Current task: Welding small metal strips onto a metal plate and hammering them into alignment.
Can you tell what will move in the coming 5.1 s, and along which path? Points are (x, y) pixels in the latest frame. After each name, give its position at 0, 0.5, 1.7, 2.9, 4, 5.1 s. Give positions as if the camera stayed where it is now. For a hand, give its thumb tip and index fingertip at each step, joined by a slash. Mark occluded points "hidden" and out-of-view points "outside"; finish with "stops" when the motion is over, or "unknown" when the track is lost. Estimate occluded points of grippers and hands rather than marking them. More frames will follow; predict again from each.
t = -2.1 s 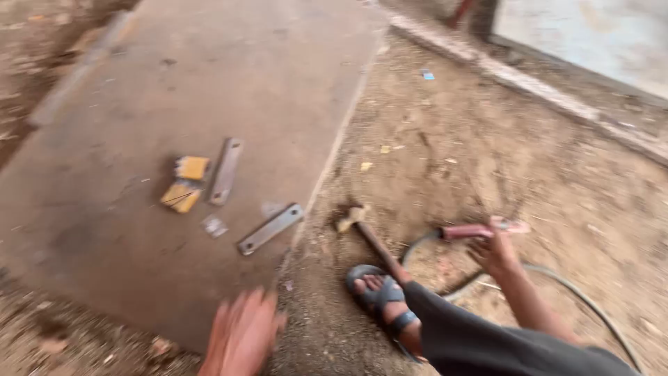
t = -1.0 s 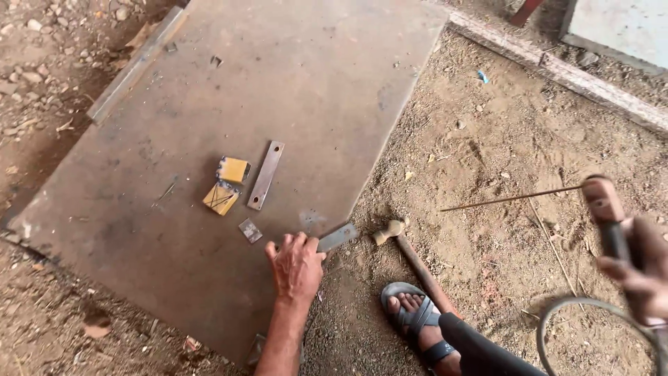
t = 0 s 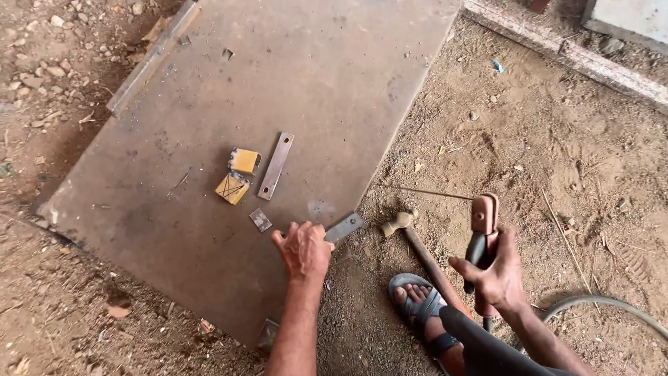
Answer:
red welding electrode holder with rod: (483, 251) (485, 248) (478, 253) (473, 283) stops
left hand: (327, 246)/(320, 237) (328, 247)/(320, 237) (327, 245)/(319, 239) (330, 247)/(320, 239) (327, 247)/(310, 216) (325, 244)/(305, 205)
right hand: (455, 266)/(485, 233) (457, 258)/(487, 238) (453, 263)/(481, 244) (442, 309)/(473, 256) (446, 309)/(481, 256) (446, 308)/(483, 256)

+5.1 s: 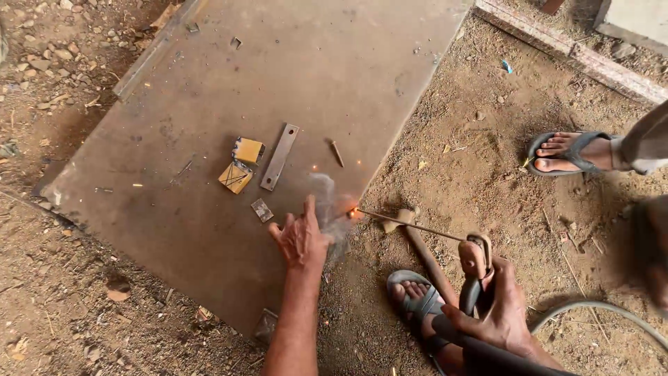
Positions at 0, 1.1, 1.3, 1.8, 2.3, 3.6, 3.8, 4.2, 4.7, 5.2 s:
right hand: (446, 305)/(486, 255) (438, 308)/(467, 265) (437, 308)/(470, 261) (448, 310)/(483, 259) (439, 308)/(473, 266) (439, 310)/(472, 265) (444, 304)/(484, 259) (439, 308)/(470, 257) (440, 309)/(473, 261) (440, 305)/(477, 254)

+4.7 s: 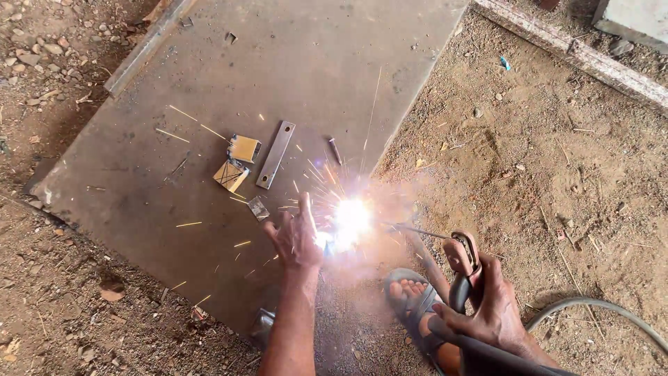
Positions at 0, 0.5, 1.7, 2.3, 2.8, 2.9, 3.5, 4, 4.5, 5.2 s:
red welding electrode holder with rod: (466, 282) (466, 281) (462, 281) (461, 279) (463, 280) (461, 280) (460, 278) (467, 282) (461, 281) (516, 258)
left hand: (321, 230)/(302, 192) (327, 241)/(303, 194) (330, 240)/(304, 193) (330, 237)/(305, 190) (329, 238)/(305, 193) (329, 238)/(305, 193) (325, 231)/(305, 188) (329, 237)/(304, 193) (333, 232)/(304, 190) (330, 238)/(304, 194)
right hand: (437, 307)/(471, 258) (438, 303)/(475, 251) (433, 303)/(470, 253) (431, 303)/(469, 255) (436, 302)/(472, 253) (432, 301)/(470, 253) (432, 301)/(466, 253) (440, 305)/(478, 253) (435, 305)/(468, 255) (480, 275)/(517, 247)

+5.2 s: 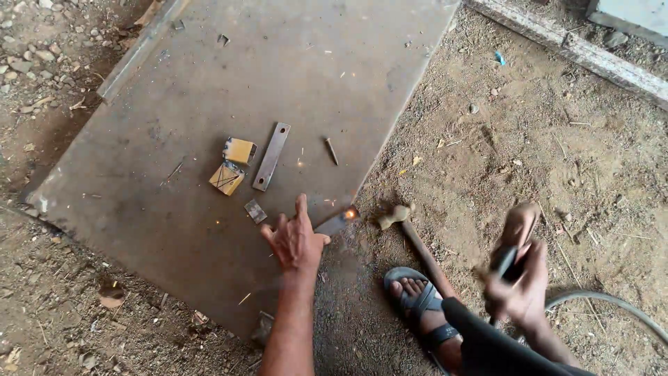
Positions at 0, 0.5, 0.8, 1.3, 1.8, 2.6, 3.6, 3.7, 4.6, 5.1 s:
gray metal strip with holes: (328, 227) (328, 221) (330, 222) (333, 220) (336, 223) (339, 219) (343, 243) (329, 239) (327, 234) (334, 233)
red welding electrode holder with rod: (511, 256) (511, 237) (515, 233) stops
small metal nail: (331, 150) (331, 150) (331, 150) (342, 168) (352, 203) (393, 191) hidden hidden hidden hidden
left hand: (326, 239)/(299, 195) (322, 235)/(313, 224) (325, 234)/(316, 227) (328, 231)/(320, 226) (331, 234)/(321, 227) (330, 231)/(322, 222) (333, 249)/(341, 248) (320, 246)/(328, 245) (294, 235)/(338, 245) (313, 236)/(355, 247)
right hand: (477, 273)/(513, 245) (532, 212)/(536, 220) (366, 151)/(358, 131) (350, 163)/(347, 158) (358, 209)/(353, 204) (396, 198)/(394, 190) (404, 258)/(399, 250) (403, 260)/(399, 251) (410, 262)/(407, 254) (424, 261)/(422, 249)

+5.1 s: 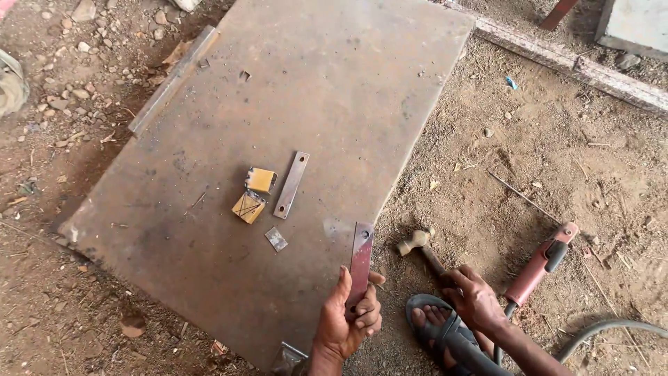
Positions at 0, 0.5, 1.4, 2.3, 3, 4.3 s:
gray metal strip with holes: (359, 265) (350, 259) (336, 255) (329, 252) stops
ball-peen hammer with wooden handle: (444, 278) (444, 278) (444, 278) (443, 277) (365, 268) (372, 269)
left hand: (338, 268)/(380, 278) (349, 265)/(366, 271) (333, 268)/(324, 267) (326, 266)/(318, 262) stops
right hand: (446, 291)/(444, 279) (448, 295)/(448, 270) (454, 303)/(452, 282) (450, 289)/(458, 280) (390, 261)/(371, 237) (396, 257)/(375, 232)

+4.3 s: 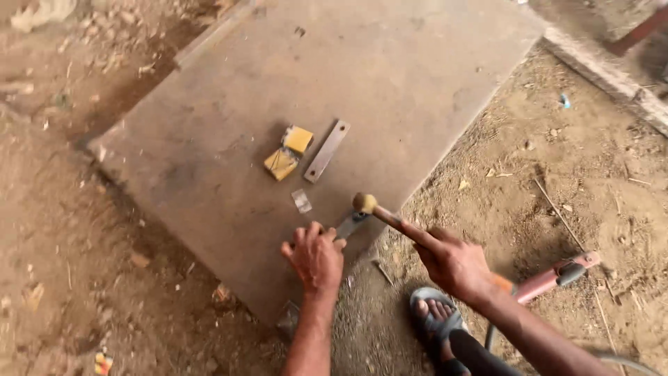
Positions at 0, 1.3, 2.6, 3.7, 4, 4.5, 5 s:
red welding electrode holder with rod: (553, 278) (553, 278) (473, 274) (467, 276) stops
ball-peen hammer with wooden handle: (426, 241) (449, 221) stops
left hand: (339, 243)/(330, 234) (355, 254)/(331, 238) (385, 285)/(352, 248) (382, 283)/(355, 244) stops
right hand: (416, 246)/(401, 217) (574, 265)/(583, 268) (448, 300)/(482, 241) (436, 301)/(470, 246) (435, 301)/(471, 240) stops

